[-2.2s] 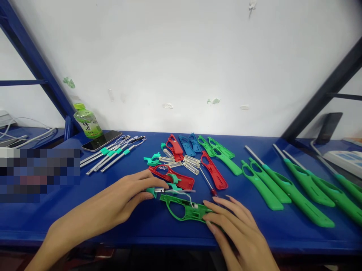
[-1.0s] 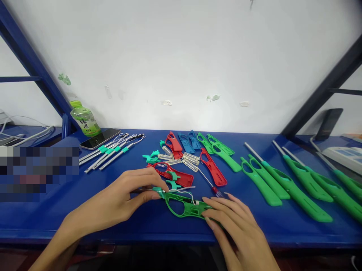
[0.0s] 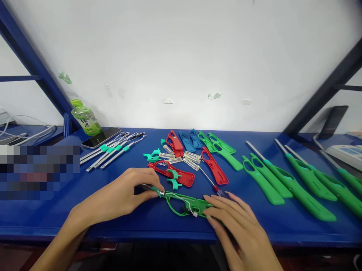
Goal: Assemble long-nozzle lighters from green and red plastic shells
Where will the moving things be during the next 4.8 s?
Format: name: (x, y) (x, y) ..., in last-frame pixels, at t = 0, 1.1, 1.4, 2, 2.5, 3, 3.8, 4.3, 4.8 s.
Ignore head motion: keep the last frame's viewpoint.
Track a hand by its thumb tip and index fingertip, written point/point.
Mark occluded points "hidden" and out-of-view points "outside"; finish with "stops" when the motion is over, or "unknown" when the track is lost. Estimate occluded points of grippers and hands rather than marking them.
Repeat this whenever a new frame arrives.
teal plastic trigger: (175, 184) (175, 184) (175, 184) (175, 184) (175, 184) (175, 184) (174, 184) (178, 207) (182, 205)
left hand: (159, 191)/(163, 196) (159, 192)/(167, 199) (160, 192)/(163, 202) (156, 190)/(165, 201) (154, 192)/(164, 199) (153, 192)/(161, 199) (164, 176)/(168, 180) (166, 198)/(165, 209) (172, 197)/(168, 209)
right hand: (216, 216)/(205, 214) (216, 216)/(204, 213) (217, 216)/(204, 212) (215, 216)/(203, 211) (199, 208)/(193, 208) (198, 207)/(189, 207) stops

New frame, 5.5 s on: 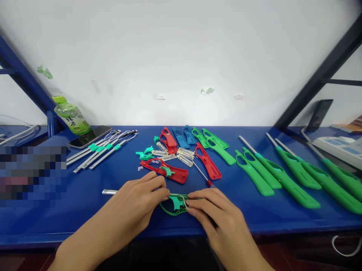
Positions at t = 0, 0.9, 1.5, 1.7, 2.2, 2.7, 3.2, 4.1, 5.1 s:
left hand: (155, 193)/(167, 206) (160, 192)/(168, 198) (148, 193)/(167, 201) (152, 198)/(167, 208) (153, 206)/(182, 205) (146, 209)/(180, 203) (154, 205)/(182, 203) (147, 189)/(156, 195) (164, 190)/(169, 200)

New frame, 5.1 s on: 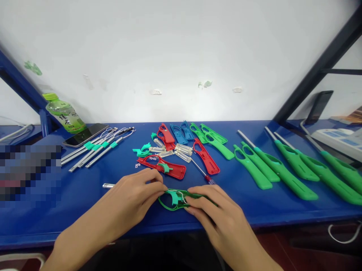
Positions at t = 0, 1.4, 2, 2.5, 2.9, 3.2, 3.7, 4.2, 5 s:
small white plastic lever clip: (137, 166) (136, 166) (131, 157) (141, 155) (144, 158) (145, 161) (143, 163) (138, 162) (143, 164)
clear plastic fuel tank: hidden (175, 150) (172, 147) (174, 158) (168, 164) (168, 162) (169, 163) (163, 164) (160, 166)
left hand: (161, 186)/(167, 196) (135, 166)/(137, 168) (133, 156)/(134, 162) (145, 152)/(148, 156) (148, 152)/(153, 159) (150, 155)/(151, 158) (150, 156)/(147, 159) (147, 151)/(132, 164) (150, 154)/(129, 169)
right hand: (191, 205)/(185, 205) (176, 154)/(171, 153) (171, 148)/(172, 146) (172, 162)/(169, 164) (165, 167)/(160, 168) (164, 165)/(159, 167) (166, 165)/(160, 167) (172, 164)/(153, 160) (178, 166)/(154, 162)

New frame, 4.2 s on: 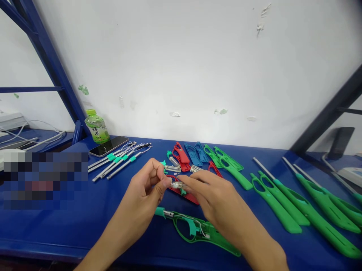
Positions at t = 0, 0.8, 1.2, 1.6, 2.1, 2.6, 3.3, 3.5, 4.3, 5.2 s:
open green lighter shell half: (205, 231) (205, 231) (205, 231) (205, 231) (205, 233) (204, 234) (206, 240) (207, 241) (203, 235) (201, 231)
small white plastic lever clip: (171, 184) (168, 185) (181, 173) (208, 188) (194, 212) (189, 221) (193, 221) (193, 220) (188, 222) (198, 253)
clear plastic fuel tank: (184, 186) (180, 187) (195, 177) (216, 190) (207, 213) (203, 222) (208, 221) (208, 220) (201, 221) (210, 246)
left hand: (178, 174)/(161, 184) (177, 175)/(154, 188) (179, 173)/(174, 176) (188, 208)/(198, 214) (181, 213)/(188, 225) (178, 213)/(185, 224) (182, 216)/(187, 226) (182, 214)/(185, 225) (179, 211)/(180, 224) (179, 211)/(182, 224)
right hand: (193, 187)/(175, 181) (198, 190)/(175, 182) (199, 184)/(188, 181) (209, 210)/(214, 205) (209, 220)/(208, 223) (215, 221)/(205, 229) (212, 231)/(211, 233) (208, 229)/(206, 230) (210, 222)/(208, 233) (210, 224)/(204, 236)

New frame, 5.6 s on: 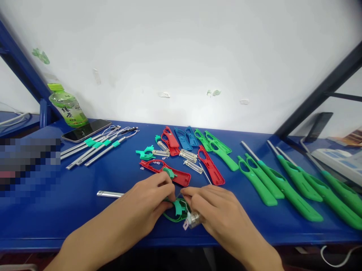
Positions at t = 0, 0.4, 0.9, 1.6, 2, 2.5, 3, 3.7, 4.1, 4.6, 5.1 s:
open green lighter shell half: (186, 212) (189, 209) (193, 207) stops
small white plastic lever clip: (186, 224) (197, 211) (194, 193) (193, 194) (192, 195) (192, 194) (192, 194) (190, 197) (189, 198) (188, 199) (190, 196)
clear plastic fuel tank: (196, 219) (207, 208) (206, 194) (207, 196) (206, 195) (207, 195) (207, 196) (205, 198) (203, 198) (203, 199) (205, 196)
left hand: (167, 197)/(168, 207) (176, 188)/(183, 195) (181, 189)/(188, 194) (184, 191)/(189, 197) (184, 189)/(189, 196) (184, 190)/(189, 196) stops
right hand: (191, 196)/(192, 214) (192, 195)/(198, 207) (202, 188)/(205, 203) (200, 191)/(200, 202) (199, 192)/(199, 200) (200, 191)/(199, 201) (199, 192)/(198, 201) (197, 195)/(195, 201) (195, 198)/(196, 201) (194, 199)/(194, 200) (199, 195)/(196, 198)

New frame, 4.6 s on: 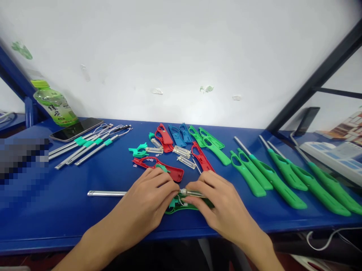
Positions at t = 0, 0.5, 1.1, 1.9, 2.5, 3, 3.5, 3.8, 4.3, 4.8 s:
left hand: (175, 188)/(179, 194) (176, 188)/(179, 193) (175, 188)/(180, 192) (163, 190)/(166, 196) (160, 187)/(165, 199) (155, 193)/(168, 201) (158, 205)/(183, 196) (173, 208)/(183, 198) (166, 211)/(173, 204) (167, 212)/(174, 201)
right hand: (186, 194)/(186, 194) (190, 189)/(187, 192) (189, 193)/(185, 186) (192, 188)/(189, 193) (194, 189)/(189, 194) (193, 191)/(189, 196) (193, 194)/(189, 197) (192, 193)/(187, 195) (192, 194)/(187, 197) (192, 194)/(189, 197)

